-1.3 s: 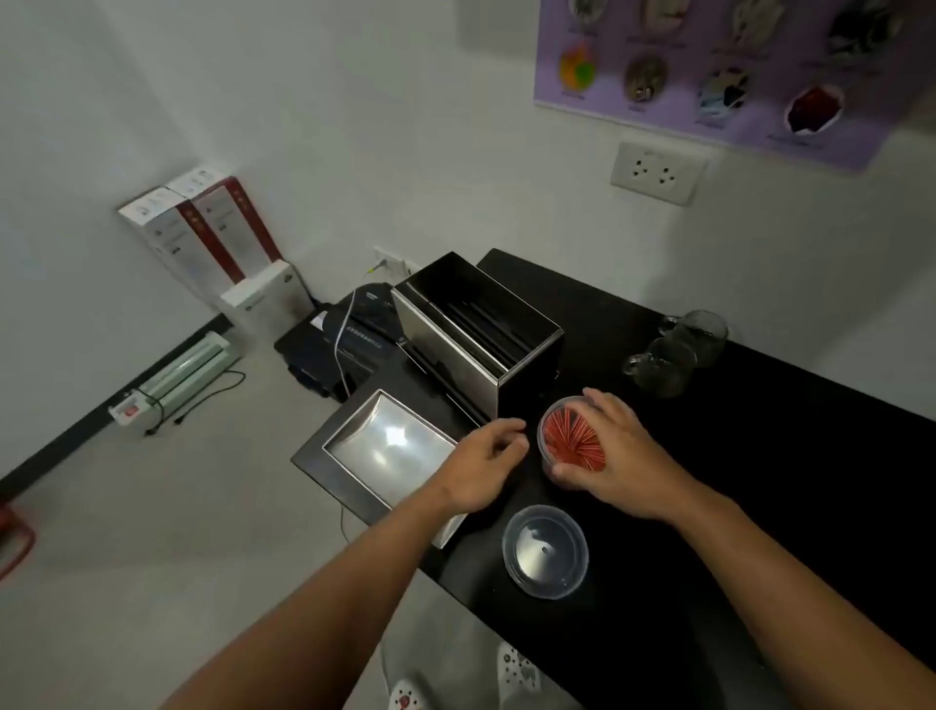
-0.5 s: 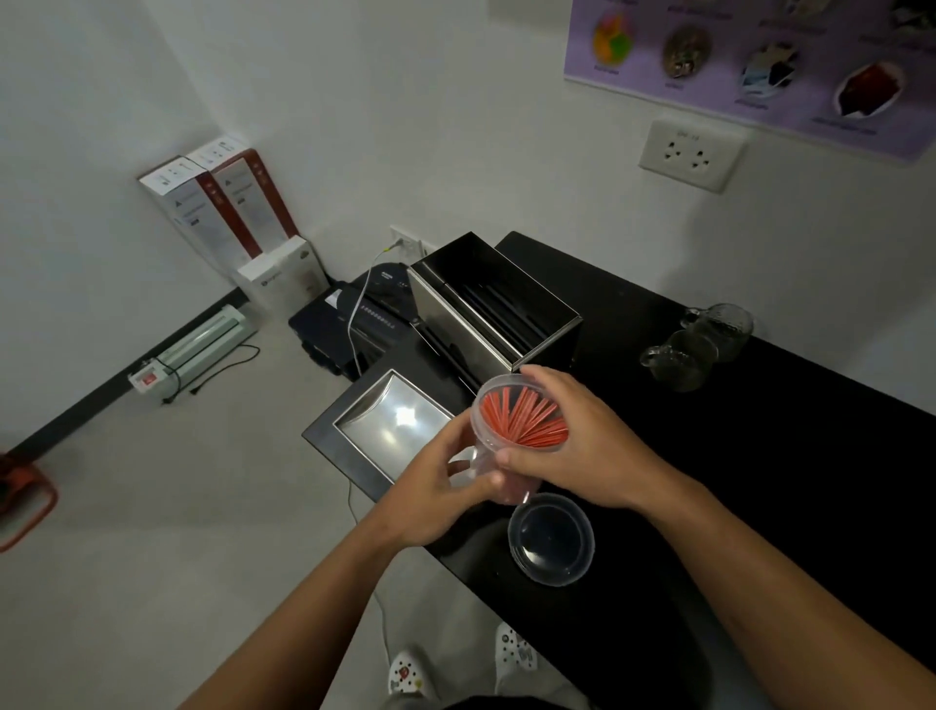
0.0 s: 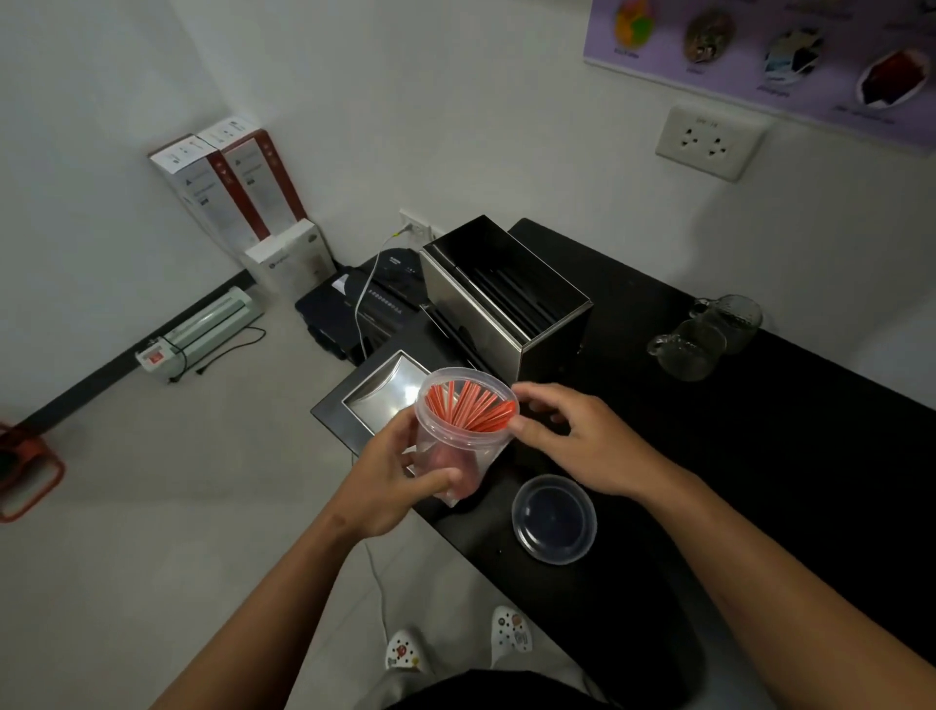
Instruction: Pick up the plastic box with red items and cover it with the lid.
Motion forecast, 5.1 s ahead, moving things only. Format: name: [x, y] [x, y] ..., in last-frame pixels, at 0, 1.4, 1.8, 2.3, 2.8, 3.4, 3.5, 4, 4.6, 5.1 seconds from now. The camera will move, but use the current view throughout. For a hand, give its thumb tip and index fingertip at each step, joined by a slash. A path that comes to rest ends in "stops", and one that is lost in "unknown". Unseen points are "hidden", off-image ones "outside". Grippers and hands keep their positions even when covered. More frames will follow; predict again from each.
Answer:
clear plastic tub of red sticks: [461, 427] [360, 427] [345, 447] [328, 433] [345, 436] [339, 442] [350, 433] [358, 403] [337, 412] [349, 420]
round clear plastic lid: [554, 518] [385, 380] [335, 410] [331, 408] [352, 409] [346, 434] [355, 423] [369, 381] [344, 381] [358, 392]
left hand: [464, 467]/[443, 400] [362, 468]/[339, 392] [336, 469]/[330, 401] [285, 435]/[297, 384] [304, 416]/[346, 417] [305, 386]/[355, 395] [305, 382]/[359, 390] [294, 379]/[334, 391] [310, 353]/[372, 367] [296, 385]/[338, 388]
right hand: [510, 422]/[505, 384] [398, 394]/[389, 357] [337, 433]/[347, 410] [314, 446]/[332, 346] [337, 436]/[360, 346] [336, 479]/[317, 358] [343, 460]/[330, 344] [345, 397]/[365, 318] [332, 432]/[318, 316] [338, 426]/[341, 338]

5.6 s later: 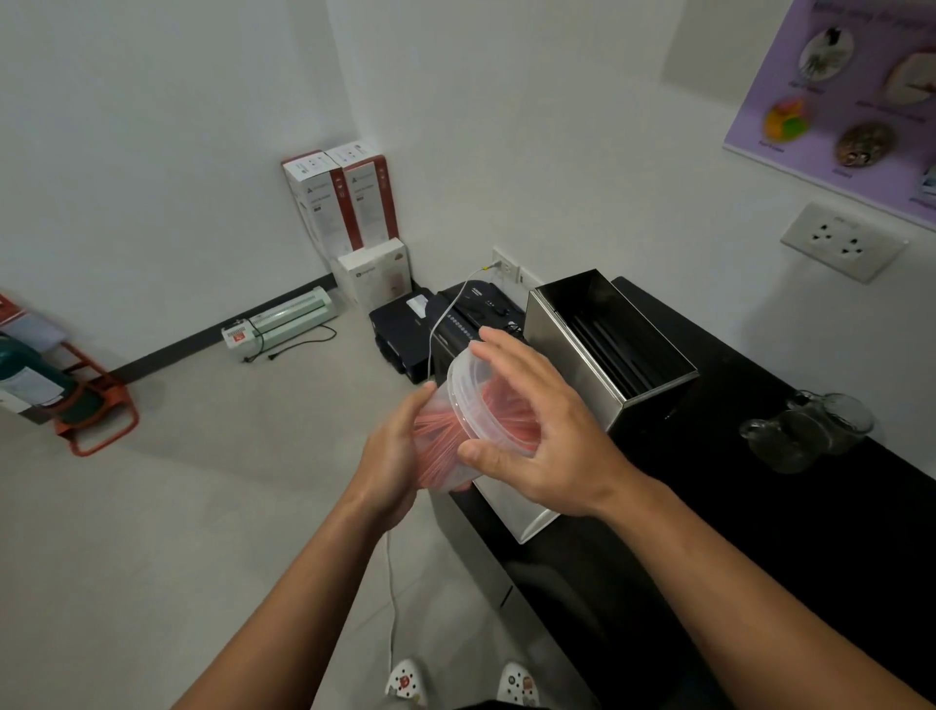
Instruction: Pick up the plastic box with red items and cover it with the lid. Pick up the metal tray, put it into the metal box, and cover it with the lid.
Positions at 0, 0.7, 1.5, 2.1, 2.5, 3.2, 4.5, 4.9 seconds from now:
clear plastic tub of red sticks: [465, 429] [460, 434] [593, 432] [675, 504] stops
round clear plastic lid: [494, 408] [484, 412] [599, 426] [684, 497] [684, 503] [688, 494] stops
shiny metal tray lid: [516, 509] [516, 509] [516, 509] [516, 509] [516, 509] [506, 434] [496, 301] [519, 258]
left hand: [427, 379]/[469, 393] [422, 396]/[461, 399] [551, 414]/[565, 407] [644, 483]/[647, 486] [624, 478]/[612, 465] [462, 430]/[433, 424] [444, 300]/[454, 288] [490, 254]/[485, 262]
right hand: [460, 441]/[472, 342] [454, 434]/[455, 353] [627, 397]/[611, 410] [710, 478]/[699, 480] [707, 473]/[712, 457] [524, 444]/[541, 417] [506, 396]/[501, 366] [559, 328]/[543, 316]

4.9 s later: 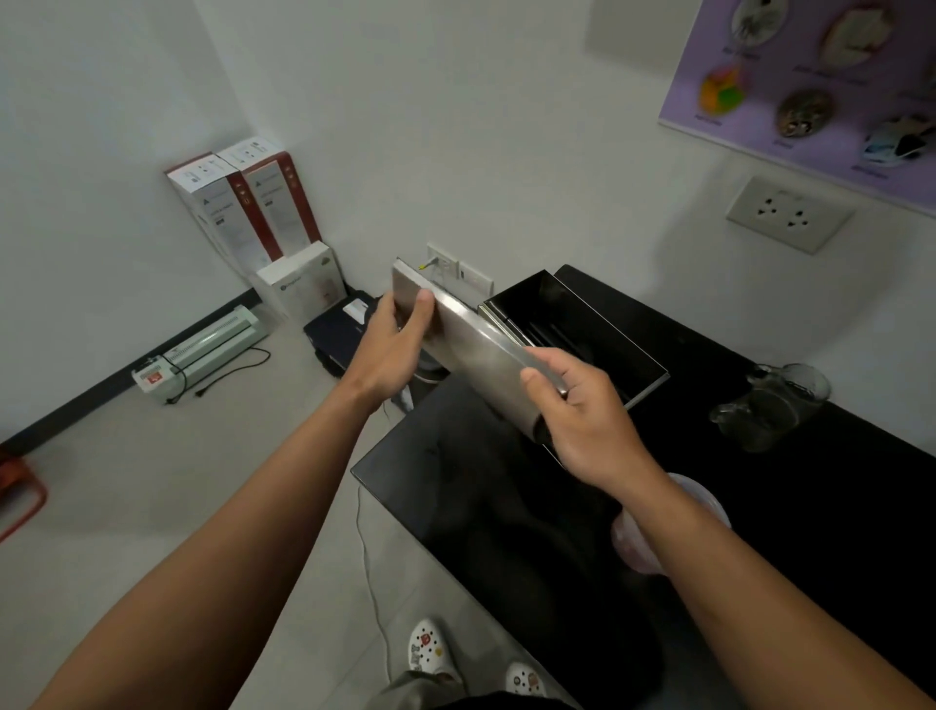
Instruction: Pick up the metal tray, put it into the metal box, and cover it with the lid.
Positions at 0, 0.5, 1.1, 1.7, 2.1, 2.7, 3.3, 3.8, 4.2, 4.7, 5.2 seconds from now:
shiny metal tray lid: [475, 348] [525, 329] [565, 317] [571, 323] [578, 331] [584, 334] [585, 332] [590, 334] [592, 336] [589, 337] [580, 336]
left hand: [428, 287]/[422, 288] [474, 329]/[443, 293] [521, 301]/[494, 292] [527, 305]/[495, 284] [530, 309]/[500, 290] [544, 324]/[508, 288] [580, 373]/[525, 312] [591, 378]/[545, 319] [603, 385]/[521, 345] [593, 387]/[533, 333] [580, 380]/[560, 336]
right hand: [523, 369]/[503, 358] [587, 318]/[589, 310] [596, 322]/[617, 303] [604, 344]/[625, 309] [608, 386]/[626, 328] [616, 385]/[630, 331] [621, 382]/[630, 331] [620, 384]/[656, 340] [617, 396]/[678, 366] [619, 393]/[663, 362] [649, 359]/[633, 361]

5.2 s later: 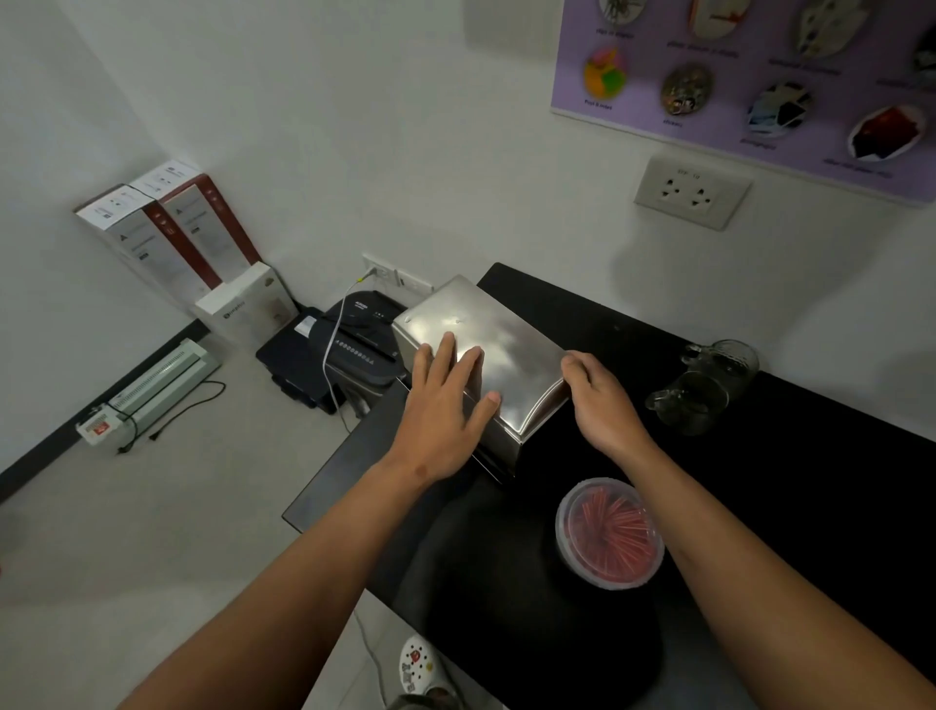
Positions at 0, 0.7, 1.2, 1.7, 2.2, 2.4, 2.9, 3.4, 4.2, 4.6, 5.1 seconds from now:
shiny metal tray lid: [484, 351] [488, 346] [488, 345] [488, 347] [494, 347] [509, 324] [528, 285] [541, 257] stops
stainless steel dispenser box: [487, 403] [487, 403] [487, 403] [473, 402] [478, 400] [491, 379] [512, 337] [525, 308] [529, 296] stops
left hand: [495, 394]/[475, 348] [436, 317]/[441, 286] [436, 317]/[442, 286] [434, 334]/[423, 289] [431, 331]/[432, 314] [441, 312]/[448, 304] [461, 277]/[466, 282] [475, 251]/[480, 259] [481, 243]/[486, 251] [480, 244]/[485, 252] [477, 268]/[462, 247]
right hand: [568, 360]/[556, 362] [448, 363]/[491, 316] [442, 377]/[486, 308] [494, 410]/[571, 353] [503, 404]/[590, 374] [527, 379]/[606, 345] [552, 325]/[619, 299] [566, 295]/[625, 271] [570, 287]/[631, 263] [570, 287]/[631, 264] [599, 296]/[634, 269]

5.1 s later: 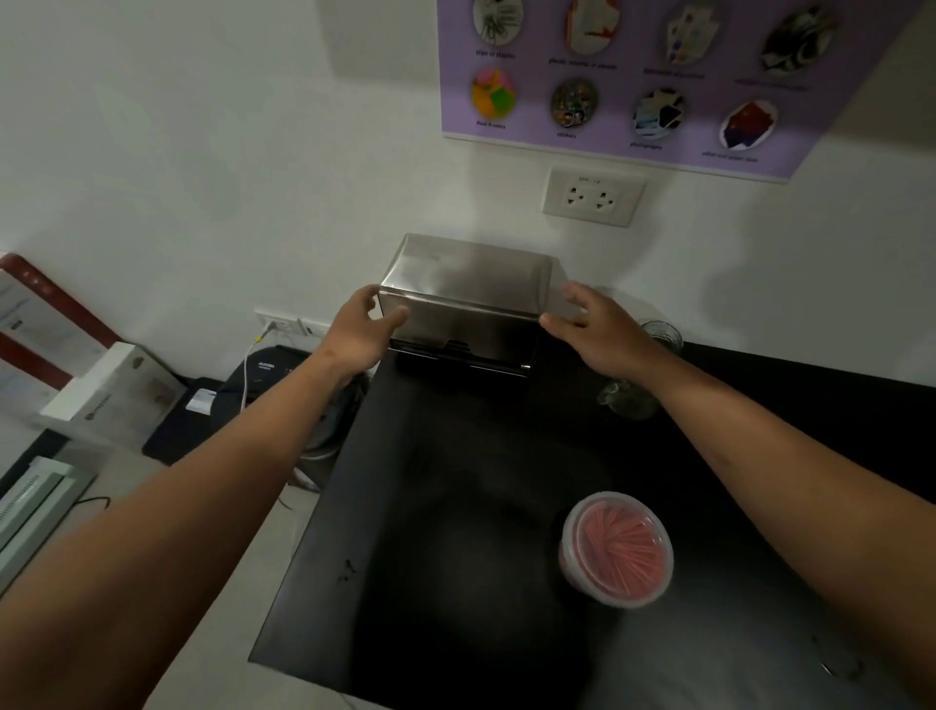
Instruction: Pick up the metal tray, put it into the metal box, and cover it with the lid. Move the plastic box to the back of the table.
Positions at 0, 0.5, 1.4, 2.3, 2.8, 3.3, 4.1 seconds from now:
clear plastic tub of red sticks: [614, 550] [614, 550] [586, 504] [574, 378] [581, 353] [587, 335] [591, 321]
round clear plastic lid: [619, 547] [619, 547] [591, 498] [579, 363] [588, 339] [592, 320] [597, 306]
left hand: [407, 309]/[381, 289] [483, 411]/[487, 382] [566, 525]/[572, 470] [571, 390]/[565, 358] [570, 360]/[573, 329] [588, 350]/[577, 307] [602, 336]/[578, 298]
right hand: [542, 314]/[562, 279] [592, 421]/[574, 383] [603, 561]/[589, 455] [584, 401]/[585, 354] [586, 376]/[590, 328] [590, 357]/[596, 307] [594, 341]/[594, 295]

